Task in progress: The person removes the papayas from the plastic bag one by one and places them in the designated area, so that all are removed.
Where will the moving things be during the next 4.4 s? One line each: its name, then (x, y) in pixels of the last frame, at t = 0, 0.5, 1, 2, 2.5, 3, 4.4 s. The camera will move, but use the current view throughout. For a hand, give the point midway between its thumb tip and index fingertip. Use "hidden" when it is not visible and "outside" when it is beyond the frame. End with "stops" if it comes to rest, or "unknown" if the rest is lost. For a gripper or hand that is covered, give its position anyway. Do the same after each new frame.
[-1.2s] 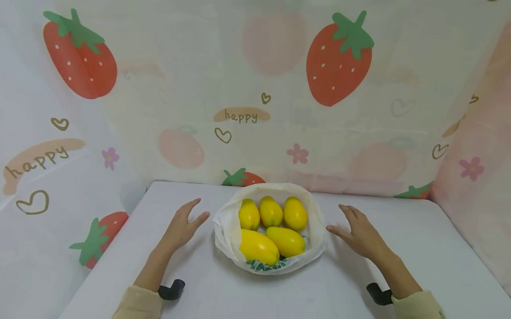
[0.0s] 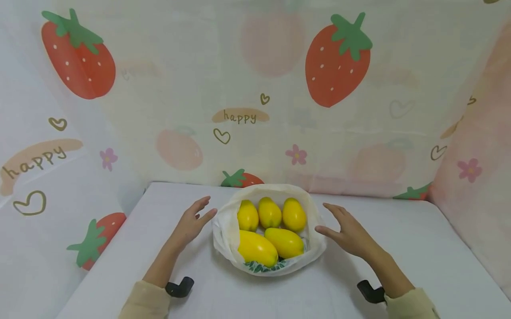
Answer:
small yellow papaya: (284, 242) (284, 242) (284, 242) (284, 242) (283, 242) (282, 243) (286, 230)
left hand: (214, 200) (220, 199) (224, 199) (228, 198) unknown
right hand: (313, 212) (307, 213) (297, 215) (279, 227) (275, 236) (272, 238) (279, 227)

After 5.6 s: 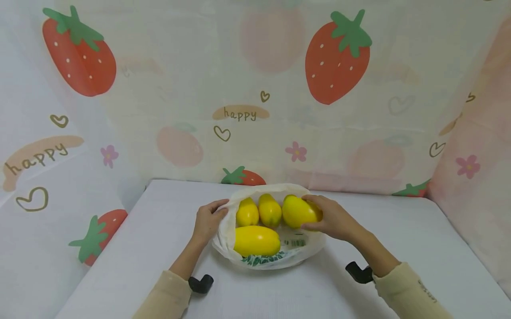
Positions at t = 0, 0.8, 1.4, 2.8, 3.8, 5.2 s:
small yellow papaya: (302, 213) (317, 201) (329, 196) (346, 192) (347, 198) (345, 200)
right hand: (295, 208) (308, 197) (319, 192) (334, 187) (335, 192) (336, 195)

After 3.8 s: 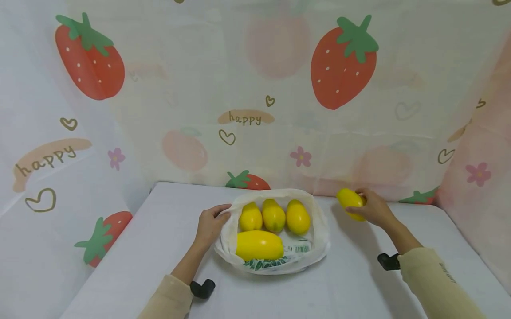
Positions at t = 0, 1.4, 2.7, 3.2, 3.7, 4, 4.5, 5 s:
right hand: (340, 198) (341, 200) (337, 201) (338, 200) (332, 192) (325, 188) (305, 191) (286, 200)

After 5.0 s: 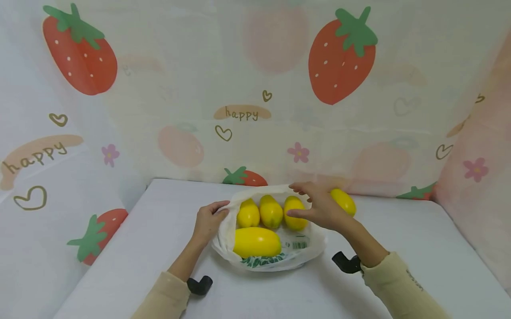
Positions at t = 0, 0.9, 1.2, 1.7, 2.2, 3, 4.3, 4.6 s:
large yellow papaya: (256, 243) (256, 243) (256, 243) (256, 242) (257, 242) (257, 241) (262, 242) (266, 240)
right hand: (283, 197) (254, 221) (251, 228) (249, 233) (250, 234) (252, 234) (260, 236) (264, 232)

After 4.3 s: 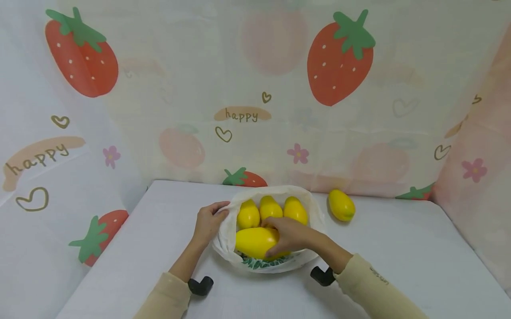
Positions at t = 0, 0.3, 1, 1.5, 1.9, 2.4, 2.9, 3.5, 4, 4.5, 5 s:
large yellow papaya: (262, 243) (266, 240) (273, 230) (280, 224) (287, 218) (297, 211) (310, 204) (326, 195) (338, 190) (353, 187) (365, 188)
right hand: (260, 236) (264, 232) (272, 224) (278, 218) (284, 213) (293, 205) (305, 200) (321, 191) (333, 188) (347, 184) (357, 186)

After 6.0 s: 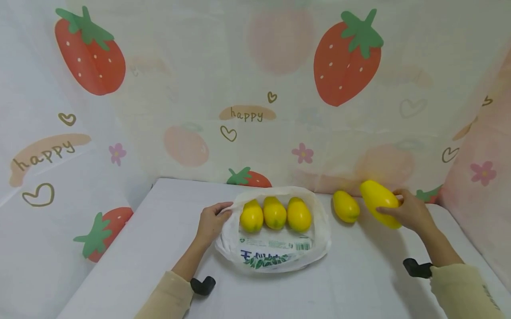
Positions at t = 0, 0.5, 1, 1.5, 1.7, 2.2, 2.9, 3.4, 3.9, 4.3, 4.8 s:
right hand: (373, 198) (372, 203) (371, 203) (370, 201) (371, 200) (376, 195) (351, 186) (333, 189) (314, 189) (300, 195) (292, 203)

